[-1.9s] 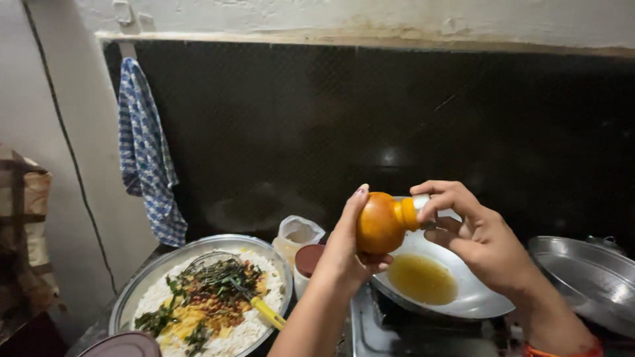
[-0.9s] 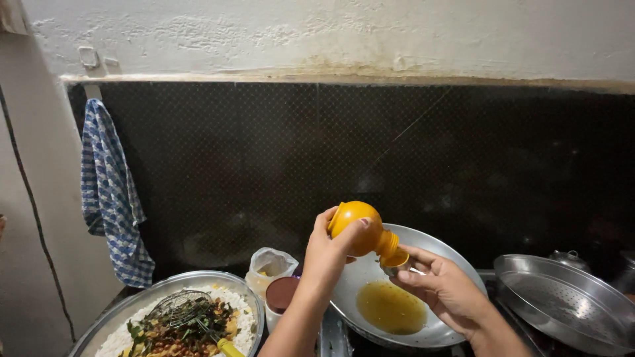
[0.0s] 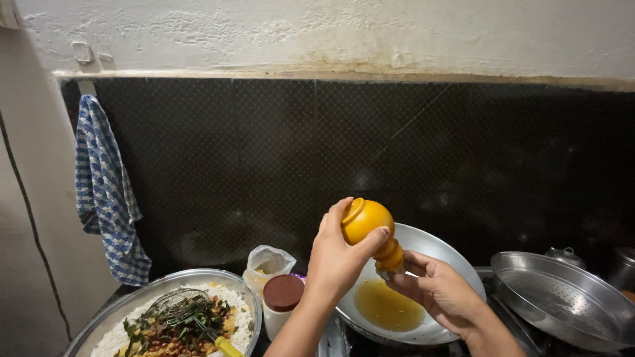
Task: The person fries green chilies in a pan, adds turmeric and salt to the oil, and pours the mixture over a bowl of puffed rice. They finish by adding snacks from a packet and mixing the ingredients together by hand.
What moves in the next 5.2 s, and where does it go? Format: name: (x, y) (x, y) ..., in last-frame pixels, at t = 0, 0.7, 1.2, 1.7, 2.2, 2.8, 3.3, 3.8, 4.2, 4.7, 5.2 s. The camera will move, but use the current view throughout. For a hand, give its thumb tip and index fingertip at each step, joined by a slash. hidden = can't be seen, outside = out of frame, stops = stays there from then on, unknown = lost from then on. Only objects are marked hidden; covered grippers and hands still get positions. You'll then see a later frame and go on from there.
round orange turmeric bottle: (369, 224) (371, 226) (350, 234) (380, 260) (382, 265) (335, 249) (334, 251) (338, 253) (353, 253) (354, 249) (339, 253)
small silver bottle cap: (390, 270) (389, 273) (393, 266) (426, 226) (420, 226) (421, 236) (421, 246) (423, 234) (416, 225) (396, 237) (383, 239)
left hand: (382, 231)/(350, 199) (382, 233)/(350, 201) (336, 217)/(347, 227) (355, 236)/(381, 254) (360, 240)/(385, 255) (317, 230)/(345, 237) (319, 232)/(343, 242) (325, 234)/(347, 245) (340, 233)/(357, 242) (351, 223)/(364, 235) (338, 217)/(356, 235)
right hand: (398, 276)/(388, 257) (394, 274)/(386, 259) (401, 280)/(389, 252) (426, 246)/(426, 209) (425, 245)/(417, 206) (419, 247)/(421, 221) (417, 259)/(415, 234) (444, 228)/(415, 223) (428, 221)/(413, 207) (400, 252)/(390, 225) (386, 256)/(368, 225)

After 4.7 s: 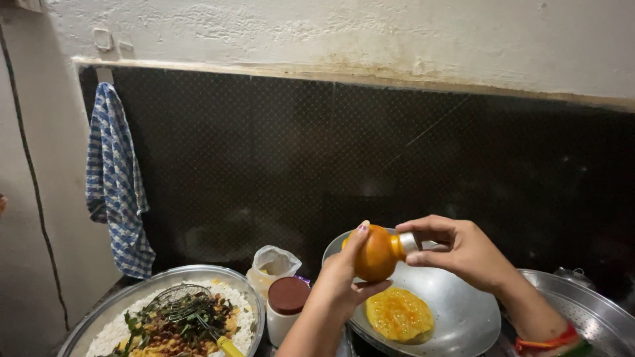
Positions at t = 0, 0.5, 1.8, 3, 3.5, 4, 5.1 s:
round orange turmeric bottle: (375, 253) (364, 254) outside outside stops
small silver bottle cap: (409, 244) (398, 244) hidden (283, 348) stops
white plastic salt jar: (283, 323) (283, 323) (283, 323) (296, 323) (224, 275) (213, 275) (204, 273)
reddish-brown jar lid: (290, 295) (290, 295) (290, 295) (305, 290) (253, 243) (242, 231) hidden
left hand: (360, 228)/(371, 241) (348, 221)/(363, 240) (229, 281)/(215, 277) (226, 306)/(231, 312) (178, 265)/(218, 273) (163, 268)/(216, 269) (152, 266)/(205, 264)
right hand: (409, 260)/(399, 232) (396, 263)/(378, 230) (281, 340)/(278, 338) (283, 308)/(322, 271) (227, 257)/(271, 228) (219, 240)/(238, 207) (216, 277)/(221, 268)

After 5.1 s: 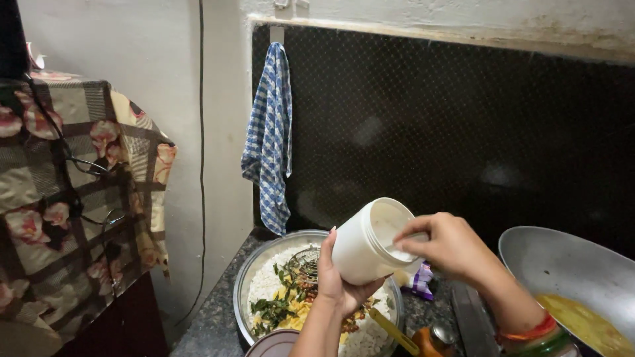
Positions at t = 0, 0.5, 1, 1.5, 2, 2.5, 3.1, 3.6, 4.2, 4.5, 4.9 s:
white plastic salt jar: (371, 244) (371, 243) (372, 238) (411, 224) (467, 236) (484, 230) (505, 227) (515, 225) (523, 223) (524, 232) (545, 256)
small metal spoon: (402, 244) (402, 234) (426, 219) (460, 218) (569, 212) (629, 243) (622, 274) outside outside outside outside
left hand: (330, 229)/(368, 235) (327, 229)/(369, 234) (329, 225)/(369, 228) (372, 204)/(409, 215) (428, 221)/(457, 228) (452, 225)/(478, 217) (471, 222)/(493, 214) (481, 217)/(505, 211) (485, 218)/(514, 208) (485, 221)/(513, 221) (500, 234)/(538, 248)
right hand: (401, 253)/(398, 244) (406, 222)/(409, 225) (451, 208)/(441, 209) (462, 212)/(458, 212) (611, 206)/(592, 205) outside outside/(633, 270) outside outside outside outside

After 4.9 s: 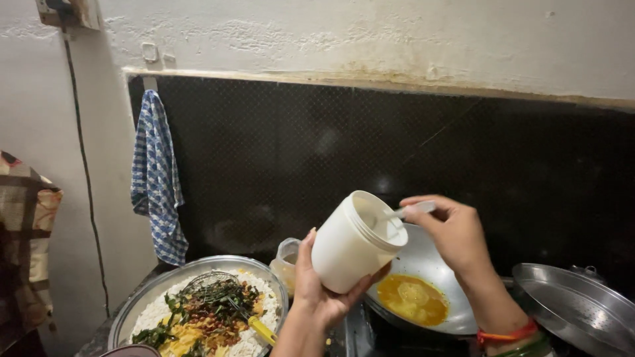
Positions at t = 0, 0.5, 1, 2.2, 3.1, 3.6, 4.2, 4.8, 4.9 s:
white plastic salt jar: (354, 243) (338, 243) (293, 267) (262, 288) (274, 302) (271, 297) (273, 296) (265, 281) (271, 279)
reddish-brown jar lid: hidden (376, 265) (340, 241) (253, 258) (276, 241) (267, 250) (260, 269) (262, 254) (267, 251)
small metal spoon: (401, 213) (387, 227) (356, 261) hidden (325, 267) (319, 272) hidden hidden hidden
left hand: (309, 230)/(352, 238) (303, 232)/(357, 238) (268, 252)/(315, 259) (251, 276)/(291, 277) (258, 284)/(299, 292) (258, 279)/(294, 283) (259, 280)/(296, 284) (256, 260)/(288, 265) (262, 260)/(288, 269)
right hand: (413, 206)/(409, 200) (411, 217)/(359, 227) (400, 209)/(387, 197) (288, 259)/(312, 225) (307, 237)/(330, 214) (297, 250)/(318, 223) (281, 284)/(311, 231) (280, 268)/(304, 226) (283, 268)/(311, 224)

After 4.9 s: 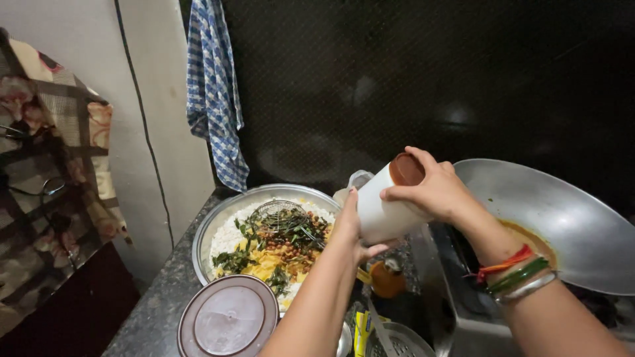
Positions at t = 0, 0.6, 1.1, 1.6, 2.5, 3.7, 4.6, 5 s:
white plastic salt jar: (391, 205) (379, 222) (382, 246) (386, 253) stops
reddish-brown jar lid: (408, 171) (389, 194) (389, 221) (392, 227) (397, 237) stops
left hand: (351, 186)/(372, 199) (363, 202)/(353, 208) (352, 196)/(361, 203) (348, 198)/(357, 207) (349, 193)/(360, 202) (344, 187)/(357, 196) stops
right hand: (385, 195)/(409, 149) (374, 219)/(397, 175) (376, 241)/(400, 207) (365, 221)/(393, 186) (389, 209)/(420, 194) (379, 216)/(384, 214) (386, 221)/(385, 226) (385, 221)/(383, 223)

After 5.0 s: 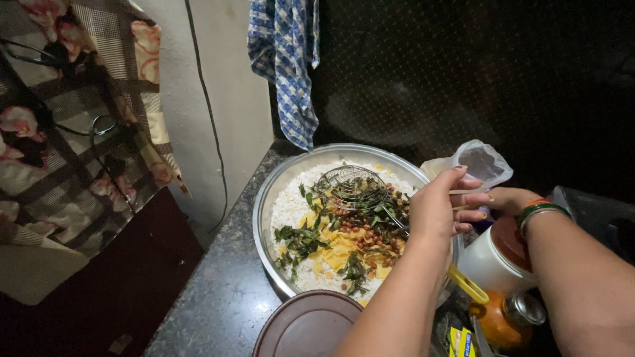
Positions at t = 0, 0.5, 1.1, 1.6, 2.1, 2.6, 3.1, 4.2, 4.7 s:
purple spice packet: hidden (507, 180) outside hidden hidden hidden hidden hidden hidden
left hand: (459, 170)/(476, 184) (458, 174)/(475, 188) (503, 157)/(485, 152) outside outside outside outside outside outside
right hand: (465, 207)/(460, 209) (493, 184)/(493, 186) (608, 149)/(586, 132) outside outside outside outside outside outside

